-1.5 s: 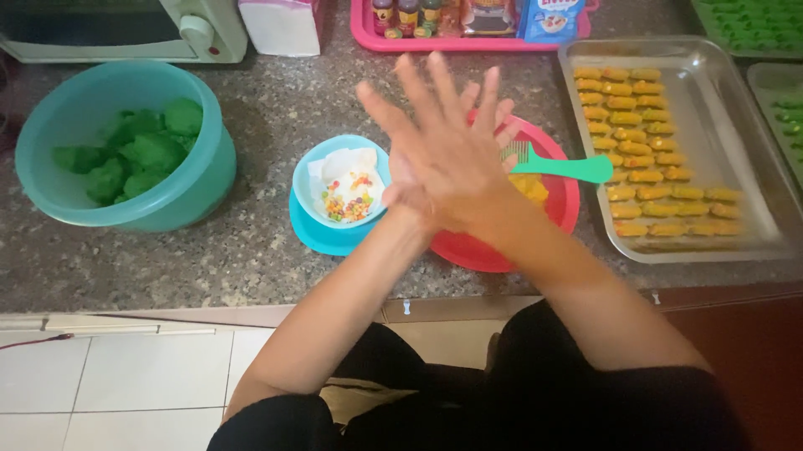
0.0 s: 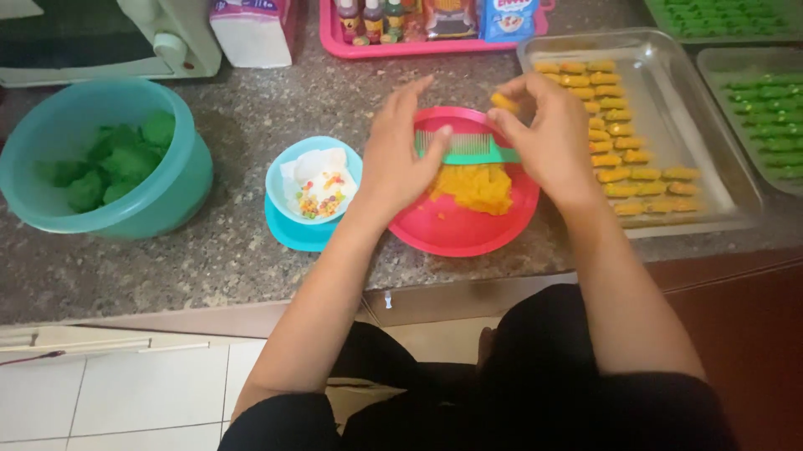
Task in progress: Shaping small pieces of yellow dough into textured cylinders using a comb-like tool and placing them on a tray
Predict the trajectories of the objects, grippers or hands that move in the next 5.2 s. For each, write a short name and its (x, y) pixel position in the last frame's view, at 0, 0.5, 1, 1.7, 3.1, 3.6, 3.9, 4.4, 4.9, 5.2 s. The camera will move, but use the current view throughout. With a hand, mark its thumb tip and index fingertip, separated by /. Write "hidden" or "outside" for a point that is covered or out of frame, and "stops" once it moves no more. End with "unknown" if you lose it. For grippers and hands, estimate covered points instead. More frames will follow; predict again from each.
green plastic comb: (494, 153) (499, 153) (494, 142) (438, 138) (469, 159) (504, 171) (491, 162) (511, 165) stops
small yellow dough piece: (503, 101) (506, 115) (503, 97) (451, 132) hidden (473, 140) (459, 134) (464, 118) (391, 148) (398, 152)
left hand: (444, 133)/(425, 78) (427, 142)/(418, 86) (428, 112)/(444, 95) (435, 124)/(440, 104) (443, 124)/(466, 122) (442, 129)/(469, 125) (431, 124)/(454, 121) (417, 112)/(406, 73) (340, 88)/(424, 70) (349, 86)/(439, 84)
right hand: (489, 114)/(508, 91) (496, 123)/(508, 107) (495, 107)/(506, 90) (453, 143)/(444, 118) (452, 88)/(465, 28) (479, 55)/(475, 33) (468, 142)/(480, 113) (472, 129)/(478, 119) (402, 175)/(393, 134) (410, 178)/(393, 133)

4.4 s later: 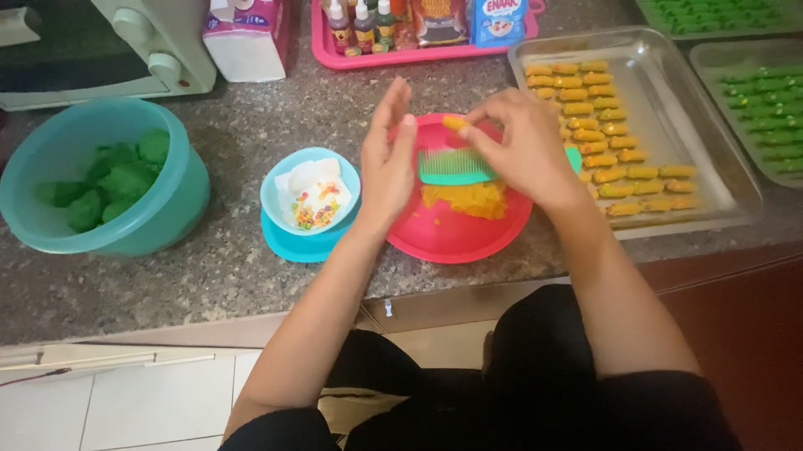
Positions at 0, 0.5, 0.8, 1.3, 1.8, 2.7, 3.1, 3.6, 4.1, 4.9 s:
small yellow dough piece: (457, 124) (385, 157) (391, 161) (386, 161) (233, 138) (224, 152) (239, 151) (261, 165) (267, 164) (271, 168)
left hand: (409, 120)/(398, 82) (332, 100)/(415, 78) (341, 97)/(430, 92) (370, 99)/(431, 94) (183, 87)/(246, 61) (145, 110)/(216, 66) (175, 107)/(233, 71) (239, 121)/(281, 86) (235, 110)/(295, 104) (242, 117)/(294, 111)
right hand: (465, 135)/(471, 125) (395, 184)/(385, 143) (403, 187)/(384, 142) (397, 190)/(384, 143) (388, 146)/(401, 147) (275, 189)/(259, 176) (304, 183)/(310, 176) (257, 152)/(257, 142) (260, 153)/(269, 145) (262, 151)/(272, 136)

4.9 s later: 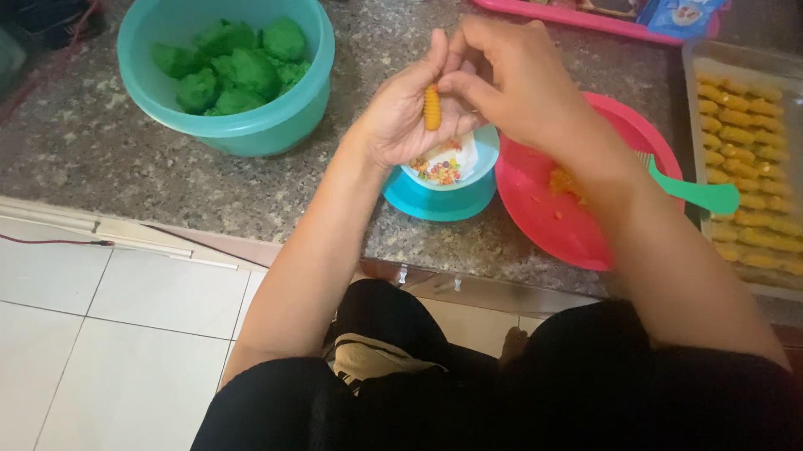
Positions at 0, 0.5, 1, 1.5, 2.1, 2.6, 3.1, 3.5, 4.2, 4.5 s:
small yellow dough piece: (432, 106) (392, 75) (395, 79) (398, 78) (398, 81) (400, 78) (402, 87) (411, 81) outside outside
left hand: (427, 37)/(486, 46) (344, 3)/outside (340, 3)/outside (345, 2)/outside (352, 6)/outside (353, 14)/outside (342, 10)/outside (326, 20)/outside (347, 37)/(421, 11) (365, 49)/(418, 24)
right hand: (444, 85)/(460, 70) (456, 134)/(463, 134) (447, 137)/(453, 139) (451, 140)/(456, 142) (462, 123)/(465, 112) (408, 85)/(418, 76) (414, 79)/(429, 61) (407, 94)/(421, 71) outside outside

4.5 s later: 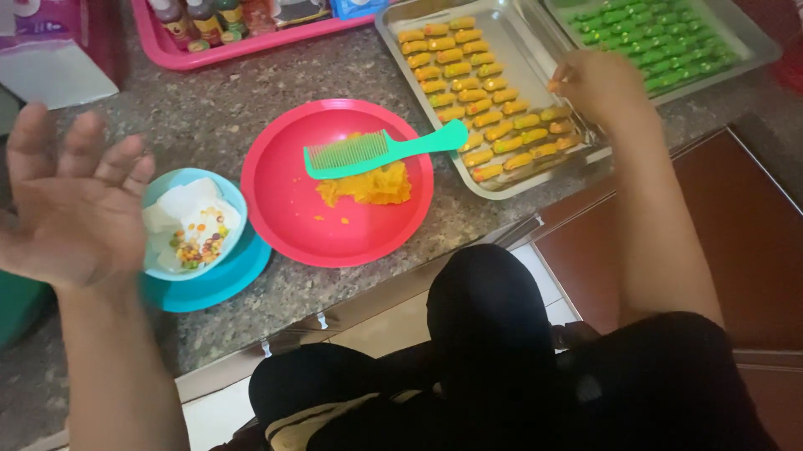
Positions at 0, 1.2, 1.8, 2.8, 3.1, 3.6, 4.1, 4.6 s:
green plastic comb: (389, 148) (389, 148) (351, 147) (341, 154) stops
small yellow dough piece: (555, 85) (533, 107) stops
small yellow dough piece: hidden hidden hidden hidden hidden (293, 143) (289, 161) (303, 138)
left hand: outside/(53, 143) outside/(42, 141) outside/(46, 128) (42, 176)/(119, 107) (248, 119)/(288, 86) (247, 80)/(321, 54) (224, 90)/(320, 75) (254, 90)/(330, 83)
right hand: (556, 87)/(561, 74) (532, 87)/(527, 73) (363, 163)/(342, 145) (397, 191)/(404, 171) (391, 190)/(401, 173) (307, 146)/(305, 125) (294, 176)/(273, 141) (312, 136)/(306, 125)

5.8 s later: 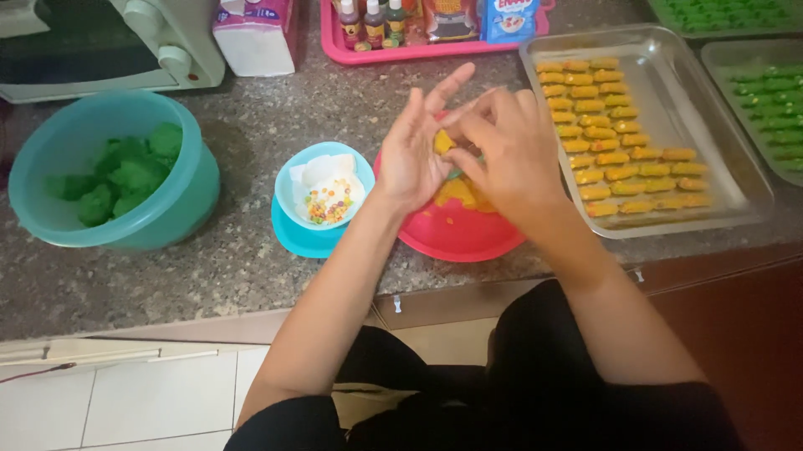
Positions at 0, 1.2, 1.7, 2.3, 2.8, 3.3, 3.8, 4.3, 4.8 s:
small yellow dough piece: (444, 143) hidden hidden hidden hidden hidden (427, 152) (418, 148) (410, 144)
left hand: (413, 88)/(470, 68) (420, 107)/(455, 65) (397, 98)/(438, 74) (346, 105)/(419, 66) (356, 145)/(370, 70) (361, 107)/(425, 81) (365, 102)/(443, 89) (342, 93)/(430, 76) (338, 94)/(429, 70)
right hand: (449, 155)/(446, 127) (384, 137)/(378, 48) (368, 160)/(335, 72) (362, 166)/(358, 58) (370, 176)/(350, 78) (373, 115)/(383, 26) (396, 101)/(398, 10) (418, 202)/(395, 124) (435, 194)/(407, 114)

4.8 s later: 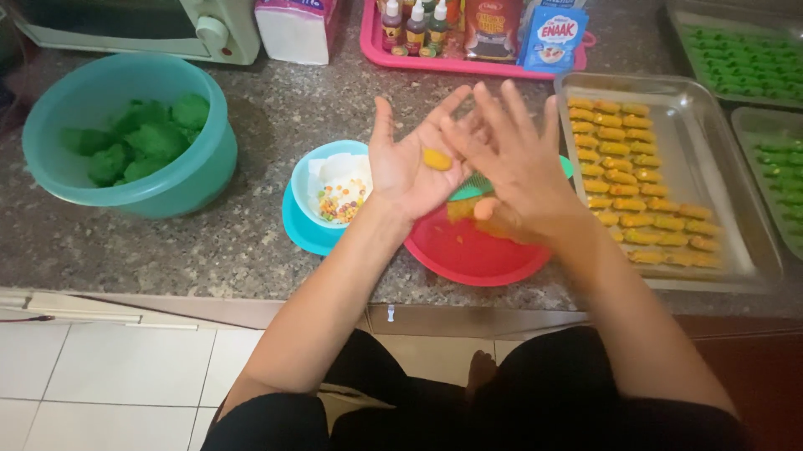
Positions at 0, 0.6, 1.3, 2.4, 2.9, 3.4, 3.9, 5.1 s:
green plastic comb: (479, 187) (479, 187) (479, 187) (479, 187) (479, 187) (479, 187) (479, 187) (525, 165)
small yellow dough piece: (437, 159) (437, 162) (462, 171) (468, 161) (449, 164) (430, 166) (412, 168) (523, 120)
left hand: (374, 97)/(468, 89) (367, 91)/(470, 75) (397, 105)/(506, 111) (453, 129)/(483, 132) (397, 107)/(483, 90) (379, 101)/(442, 69) (346, 91)/(430, 57) (487, 155)/(478, 97)
right hand: (458, 217)/(442, 130) (451, 217)/(434, 141) (447, 111)/(469, 31) (458, 83)/(495, 10) (392, 145)/(400, 64) (383, 150)/(399, 59) (431, 185)/(422, 144) (519, 136)/(529, 119)

